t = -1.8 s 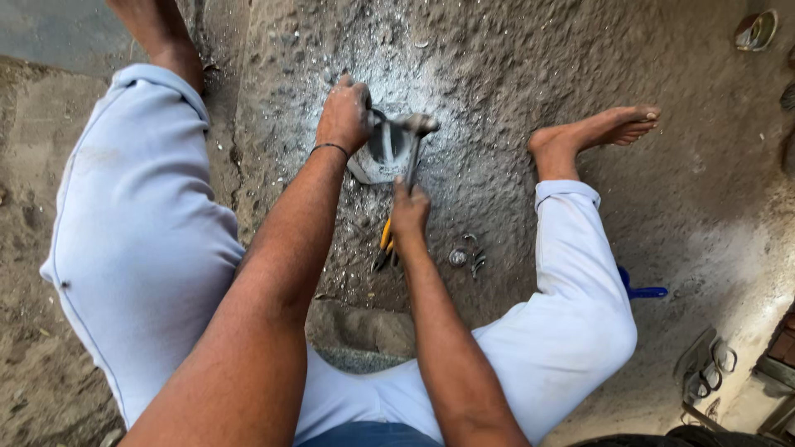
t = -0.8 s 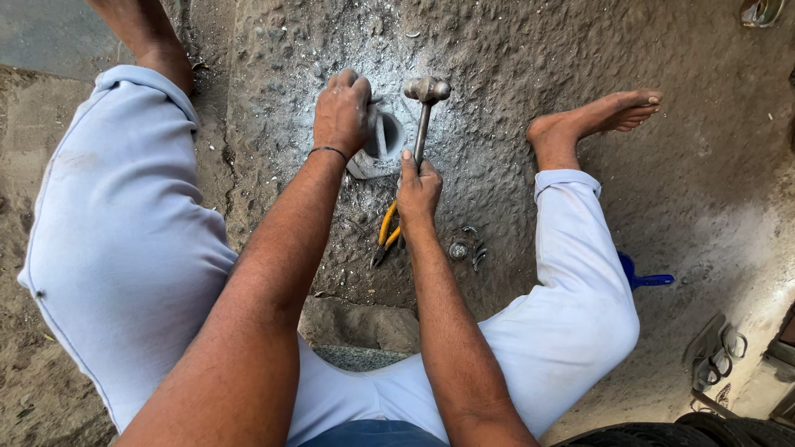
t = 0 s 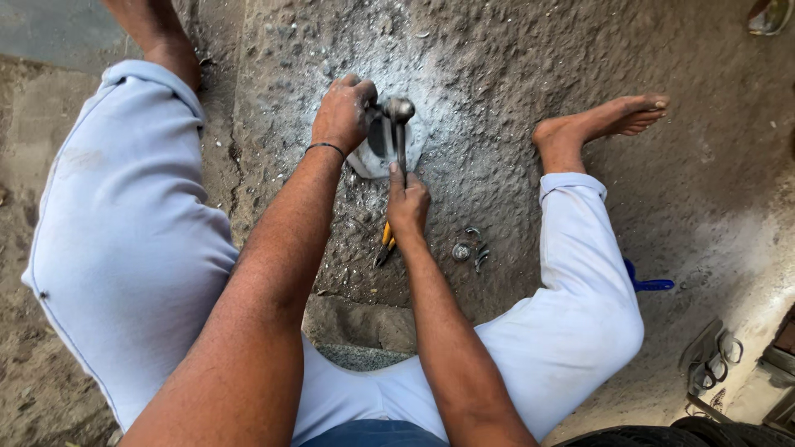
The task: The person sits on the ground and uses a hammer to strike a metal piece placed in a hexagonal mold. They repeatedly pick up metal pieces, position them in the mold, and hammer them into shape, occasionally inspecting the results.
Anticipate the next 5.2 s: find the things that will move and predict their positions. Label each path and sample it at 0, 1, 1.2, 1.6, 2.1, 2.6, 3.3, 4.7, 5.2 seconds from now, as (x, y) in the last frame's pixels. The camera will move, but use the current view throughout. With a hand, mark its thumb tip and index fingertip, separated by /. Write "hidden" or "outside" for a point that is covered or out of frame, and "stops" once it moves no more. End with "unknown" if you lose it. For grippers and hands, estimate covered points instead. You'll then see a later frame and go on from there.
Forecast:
ball-peen hammer: (400, 144) (483, 140) (410, 143) (471, 130) (434, 128) (447, 144) (468, 142) (487, 152) (435, 145)
small metal piece: (376, 109) (377, 106) (377, 106) (377, 106) (375, 104) (386, 127) (385, 129) (391, 129) (394, 127)
left hand: (372, 111)/(374, 100) (373, 112)/(370, 106) (370, 113)/(368, 106) (372, 112)/(369, 106) (374, 114)/(371, 103) (374, 128)/(372, 132) (378, 130)/(371, 132) (382, 128)/(382, 126) (386, 125)/(382, 125)
right hand: (396, 163)/(392, 186) (446, 146)/(428, 163) (401, 157)/(396, 178) (439, 142)/(423, 162) (415, 151)/(412, 174) (427, 165)/(422, 190) (436, 168)/(424, 187) (443, 172)/(432, 189) (417, 173)/(412, 194)

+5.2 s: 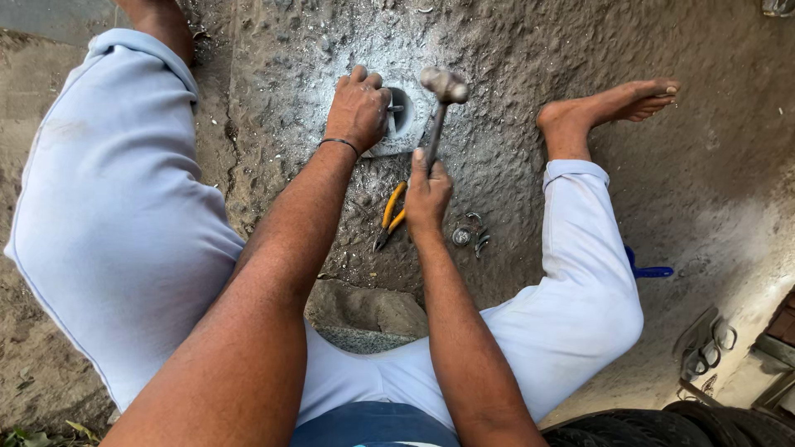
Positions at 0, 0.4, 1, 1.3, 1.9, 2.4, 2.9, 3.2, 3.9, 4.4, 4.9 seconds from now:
ball-peen hammer: (437, 127) (406, 144) (408, 143) (446, 122) (446, 131) (405, 146) (421, 138) (437, 147) (409, 199) (409, 199) (419, 184)
small metal piece: (395, 108) (394, 108) (393, 109) (392, 109) (392, 109) (391, 109) (391, 109) (393, 106) (409, 113) (420, 116) (387, 118)
left hand: (386, 105)/(383, 105) (382, 107)/(384, 103) (388, 110)/(387, 102) (384, 110)/(380, 105) (380, 111)/(380, 108) (376, 110)/(380, 104) (382, 117)/(378, 110) (384, 110)/(385, 101) (399, 110)/(400, 107) (416, 121)/(413, 120) (380, 115)/(378, 112)
right hand: (418, 156)/(413, 177) (396, 168)/(395, 188) (405, 163)/(402, 177) (425, 154)/(419, 173) (420, 157)/(412, 170) (392, 170)/(393, 190) (406, 163)/(403, 183) (418, 168)/(411, 179) (421, 128)/(423, 128) (413, 129)/(419, 128) (387, 192)/(406, 198)

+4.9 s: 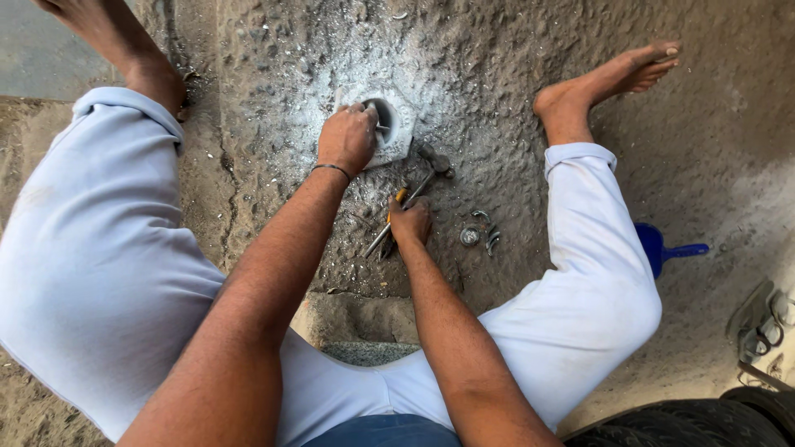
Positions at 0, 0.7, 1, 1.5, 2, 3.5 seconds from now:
ball-peen hammer: (420, 187) (429, 184) (432, 141) (402, 148) (447, 116) (410, 145)
right hand: (392, 200)/(411, 202) (420, 182)/(413, 189) (422, 158)/(417, 174) (397, 166)/(401, 180) (432, 144)/(425, 161) (403, 158)/(401, 178)

